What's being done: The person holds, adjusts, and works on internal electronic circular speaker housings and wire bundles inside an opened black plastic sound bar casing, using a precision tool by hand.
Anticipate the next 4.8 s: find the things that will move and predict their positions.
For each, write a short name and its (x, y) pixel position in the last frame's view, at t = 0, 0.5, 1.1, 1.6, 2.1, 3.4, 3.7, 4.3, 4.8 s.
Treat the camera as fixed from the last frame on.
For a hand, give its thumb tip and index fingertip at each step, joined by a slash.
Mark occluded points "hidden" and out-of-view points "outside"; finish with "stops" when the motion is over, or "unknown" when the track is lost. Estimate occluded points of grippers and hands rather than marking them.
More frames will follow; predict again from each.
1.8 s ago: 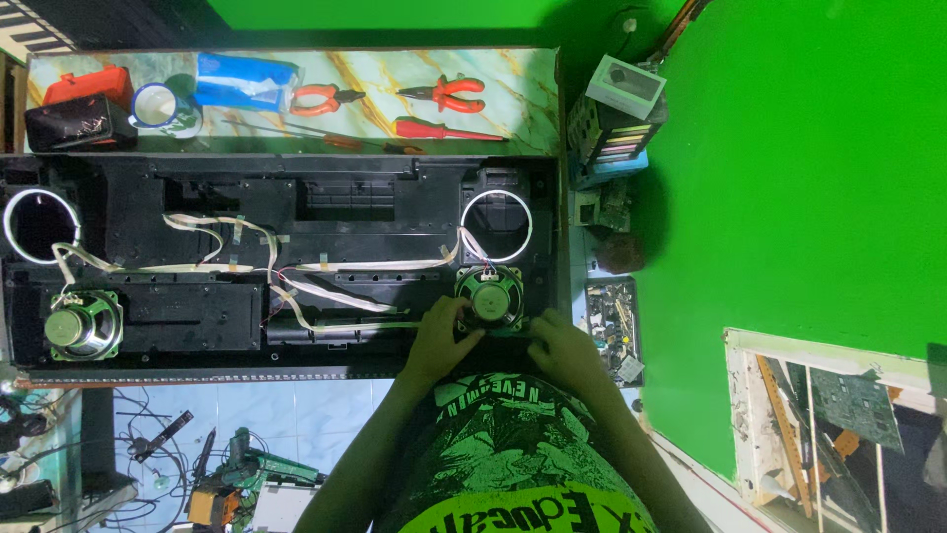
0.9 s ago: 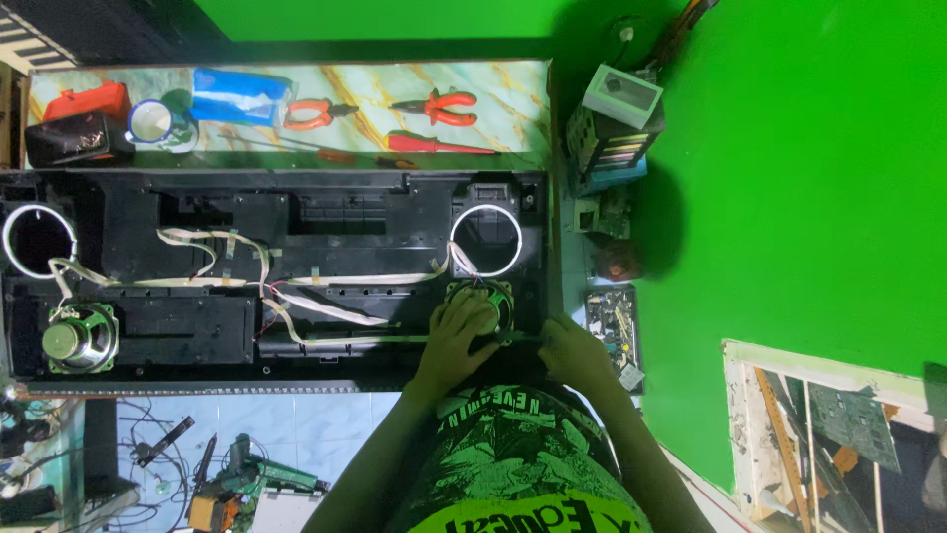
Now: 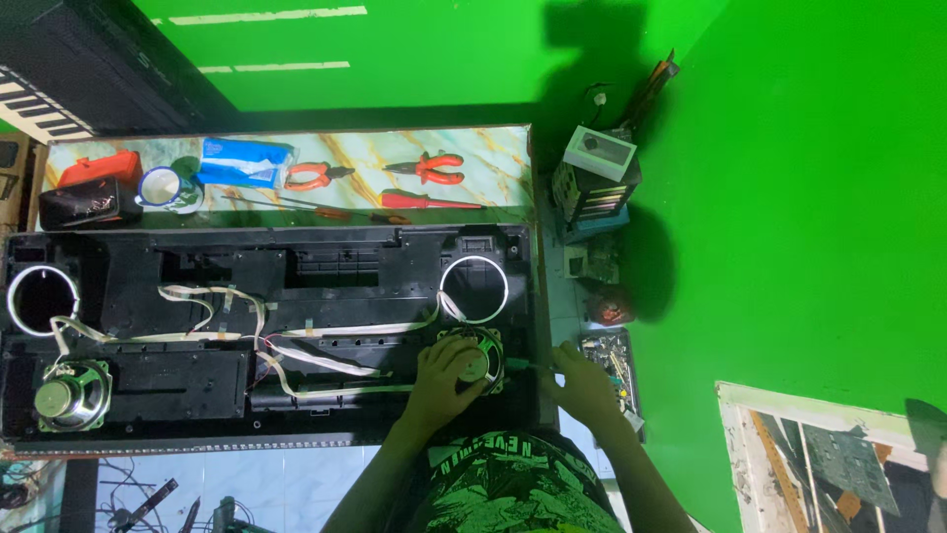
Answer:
small teal-handled tool: (527, 366) (520, 371) (519, 366) (518, 357) (512, 362) stops
right hand: (545, 376)/(551, 359) (542, 385)/(546, 370) (540, 379)/(544, 366) (538, 370)/(544, 360) (531, 374)/(535, 360) (516, 370)/(519, 361) (529, 381)/(538, 368) (519, 372)/(524, 360) (521, 373)/(525, 365)

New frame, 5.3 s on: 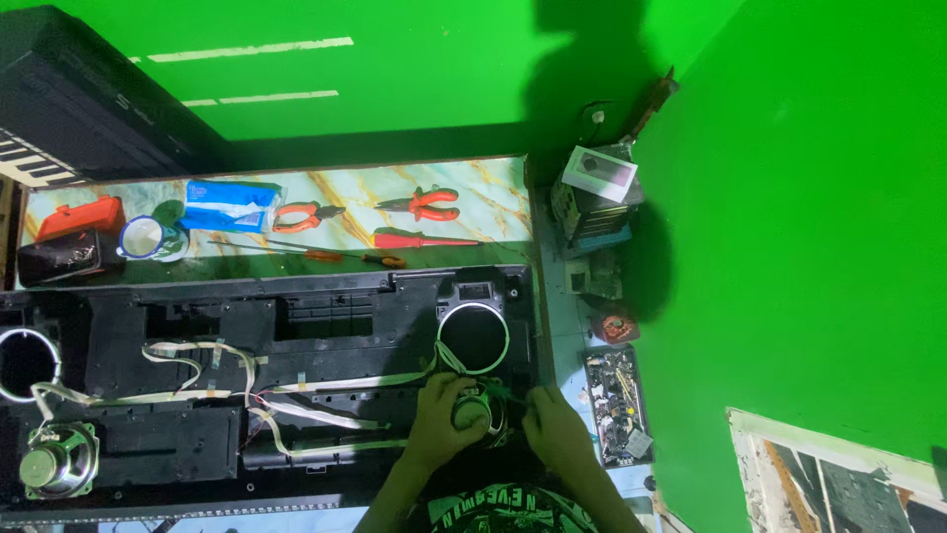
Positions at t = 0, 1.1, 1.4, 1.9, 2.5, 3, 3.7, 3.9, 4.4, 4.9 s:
small teal-handled tool: (507, 395) (521, 405) (524, 417) (521, 417) (519, 435) (529, 422) (505, 443) (517, 434) (517, 434) (510, 439)
left hand: (483, 425)/(471, 384) (482, 421)/(470, 394) (480, 434)/(470, 398) (477, 434)/(468, 399) (478, 435)/(468, 401) (478, 435)/(468, 402) (470, 439)/(471, 401) (465, 443)/(470, 403) (459, 439)/(464, 404) (454, 445)/(451, 402)
right hand: (527, 414)/(532, 402) (541, 422)/(546, 407) (541, 435)/(544, 415) (538, 435)/(541, 418) (537, 454)/(541, 437) (549, 440)/(552, 419) (525, 455)/(528, 438) (538, 443)/(542, 429) (539, 445)/(542, 428) (534, 450)/(535, 433)

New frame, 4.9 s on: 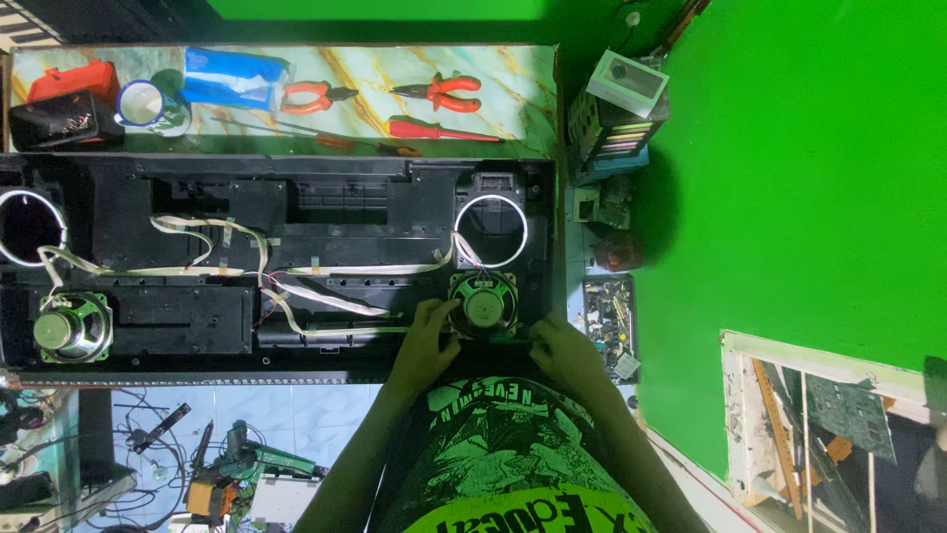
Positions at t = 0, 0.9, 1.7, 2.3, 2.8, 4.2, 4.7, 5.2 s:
small teal-handled tool: (511, 341) (479, 337) (487, 334) (504, 323) (505, 317) (515, 313) (518, 323) (515, 327)
left hand: (456, 343)/(455, 302) (452, 340)/(453, 304) (453, 341)/(453, 304) (457, 329)/(457, 305) (469, 322)/(466, 293) (483, 334)/(473, 291) stops
right hand: (533, 352)/(534, 337) (501, 347)/(501, 340) (508, 342)/(506, 333) (520, 337)/(521, 324) (519, 327)/(519, 315) (525, 316)/(526, 307) (531, 348)/(537, 336) (523, 349)/(526, 342)

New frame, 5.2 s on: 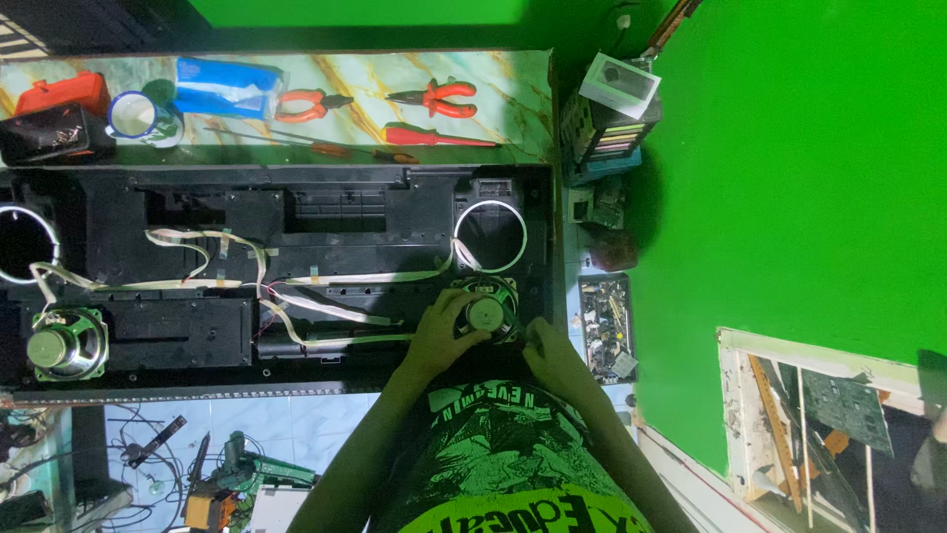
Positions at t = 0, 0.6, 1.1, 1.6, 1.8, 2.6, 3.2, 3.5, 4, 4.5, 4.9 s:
left hand: (490, 338)/(478, 295) (477, 332)/(480, 298) (468, 322)/(475, 295) (469, 322)/(476, 295) (467, 323)/(475, 295) (464, 321)/(475, 297) (466, 318)/(476, 295) (466, 322)/(476, 296) (460, 328)/(475, 294) stops
right hand: (528, 351)/(530, 343) (513, 344)/(513, 335) (518, 341)/(519, 331) (524, 344)/(523, 331) (518, 344)/(515, 331) (534, 339)/(536, 330) (512, 344)/(511, 333) (525, 344)/(527, 330) (529, 348)/(530, 337) (534, 343)/(535, 333) (524, 337)/(520, 333)

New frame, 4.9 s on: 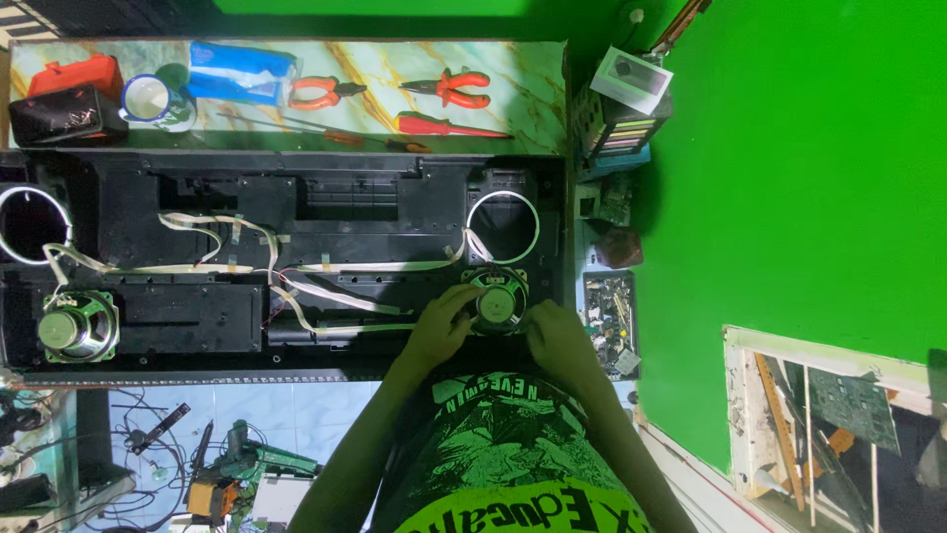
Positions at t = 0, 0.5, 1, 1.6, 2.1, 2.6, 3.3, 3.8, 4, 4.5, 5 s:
small teal-handled tool: (518, 321) (519, 319) (525, 319) (517, 310) (519, 298) (502, 286) (495, 272) (490, 267) (494, 278) (506, 285) (509, 301)
left hand: (465, 317)/(483, 290) (467, 317)/(483, 289) (470, 319)/(483, 290) (474, 315)/(484, 291) (475, 316)/(476, 284) (467, 302)/(465, 284) (470, 307)/(464, 285) (468, 307)/(465, 284) (470, 307)/(465, 284) (476, 308)/(475, 292) (468, 299)/(472, 289)
right hand: (531, 330)/(527, 326) (525, 326)/(525, 319) (527, 327)/(528, 318) (526, 318)/(526, 316) (530, 307)/(530, 299) (519, 289)/(520, 283) (513, 280)/(500, 273) (521, 269)/(504, 257) (518, 285)/(505, 269) (529, 298)/(523, 280) (525, 317)/(519, 303)

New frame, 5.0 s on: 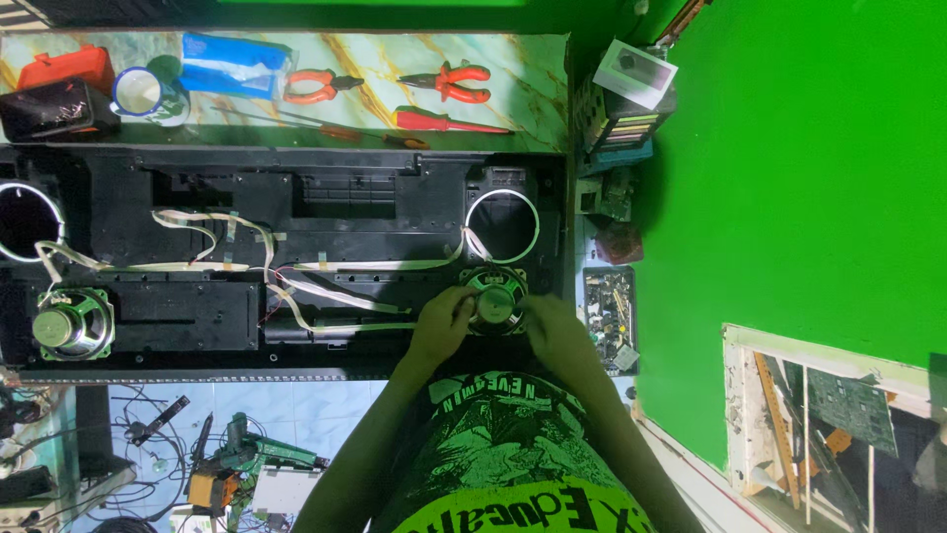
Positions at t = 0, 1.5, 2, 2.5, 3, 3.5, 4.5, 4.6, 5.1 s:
small teal-handled tool: (512, 302) (509, 321) (521, 315) (515, 306) (509, 305) (526, 299) (525, 317) stops
right hand: (528, 318)/(522, 304) (529, 334)/(522, 318) (537, 325)/(533, 311) (539, 321)/(534, 309) (534, 324)/(528, 312) (536, 306)/(531, 294) (527, 325)/(531, 316) (536, 340)/(541, 322) (532, 344)/(537, 333)

